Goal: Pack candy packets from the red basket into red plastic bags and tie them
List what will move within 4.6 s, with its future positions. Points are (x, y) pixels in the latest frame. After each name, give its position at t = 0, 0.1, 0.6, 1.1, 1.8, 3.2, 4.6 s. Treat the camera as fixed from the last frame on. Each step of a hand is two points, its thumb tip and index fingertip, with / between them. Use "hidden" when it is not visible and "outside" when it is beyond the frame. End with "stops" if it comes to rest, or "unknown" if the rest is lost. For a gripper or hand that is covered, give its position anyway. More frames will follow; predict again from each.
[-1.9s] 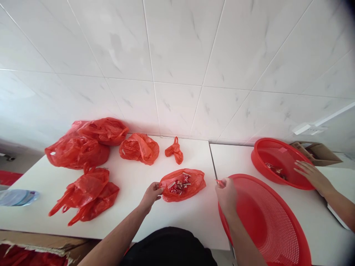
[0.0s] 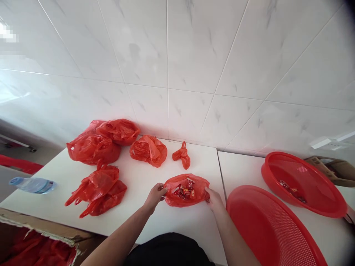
red plastic bag: (186, 190) (187, 189) (188, 183) (186, 191) (185, 205) (185, 199) (119, 177)
left hand: (168, 187)/(166, 189) (168, 184)/(166, 185) (164, 176)/(160, 177) (169, 176)/(170, 179) (184, 197)/(184, 196) (175, 192)/(180, 189) (127, 181)/(134, 176)
right hand: (207, 184)/(206, 186) (209, 182)/(208, 184) (222, 177)/(222, 180) (213, 172)/(205, 171) (186, 181)/(183, 193) (192, 183)/(189, 180) (197, 198)/(196, 197)

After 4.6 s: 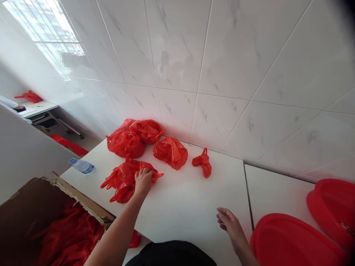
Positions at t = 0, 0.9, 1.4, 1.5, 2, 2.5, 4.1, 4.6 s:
red plastic bag: (203, 162) (203, 162) (207, 201) (206, 196) (202, 192) (207, 197) (200, 195) (204, 215)
left hand: (150, 178)/(156, 174) (172, 192)/(172, 178) (197, 193)/(196, 191) (189, 187)/(188, 187) (190, 187)/(185, 190) (195, 197)/(191, 190) (178, 180)/(177, 180) (192, 204)/(191, 178)
right hand: (219, 212)/(216, 211) (205, 190)/(205, 180) (220, 220)/(220, 218) (225, 220)/(229, 220) (227, 198)/(231, 193) (222, 198)/(222, 196) (224, 206)/(225, 205) (216, 202)/(216, 206)

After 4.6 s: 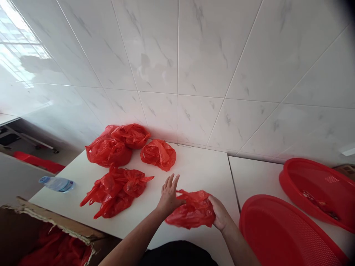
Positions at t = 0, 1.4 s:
red plastic bag: (192, 210) (194, 203)
left hand: (183, 202)/(180, 177) (174, 184)/(173, 189)
right hand: (204, 196)/(204, 199) (205, 210)/(204, 210)

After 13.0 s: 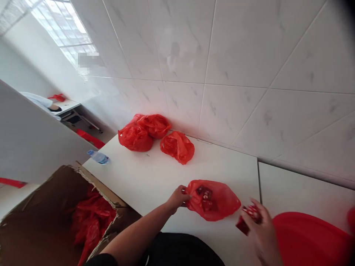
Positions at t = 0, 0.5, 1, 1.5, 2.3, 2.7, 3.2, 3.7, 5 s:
red plastic bag: (213, 199) (211, 201) (212, 195) (226, 193) (223, 208) (219, 212) (214, 212) (213, 212) (189, 201)
left hand: (194, 196)/(188, 191) (192, 200)/(189, 192) (184, 184)/(182, 177) (208, 181)/(209, 174) (214, 188)/(222, 184) (219, 198)/(221, 189) (210, 191)/(212, 194) (208, 194)/(209, 195) (178, 195)/(189, 193)
right hand: (244, 209)/(252, 200) (233, 200)/(244, 194) (247, 197)/(247, 200) (257, 195)/(256, 198) (231, 191)/(225, 182) (224, 185)/(222, 200) (224, 194)/(215, 192) (221, 197)/(215, 192) (226, 214)/(224, 209)

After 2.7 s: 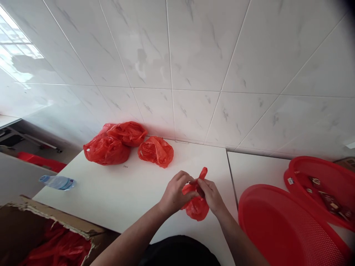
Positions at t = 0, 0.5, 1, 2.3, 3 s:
red plastic bag: (196, 203) (195, 205) (195, 206) (173, 204) (112, 188)
left hand: (196, 191)/(196, 183) (189, 187)/(192, 189) (189, 190)/(189, 192) (162, 200)/(173, 195) (149, 159)/(148, 153)
right hand: (198, 178)/(199, 192) (200, 187)/(193, 187) (200, 190)/(194, 187) (207, 205)/(206, 201) (202, 223)/(199, 220)

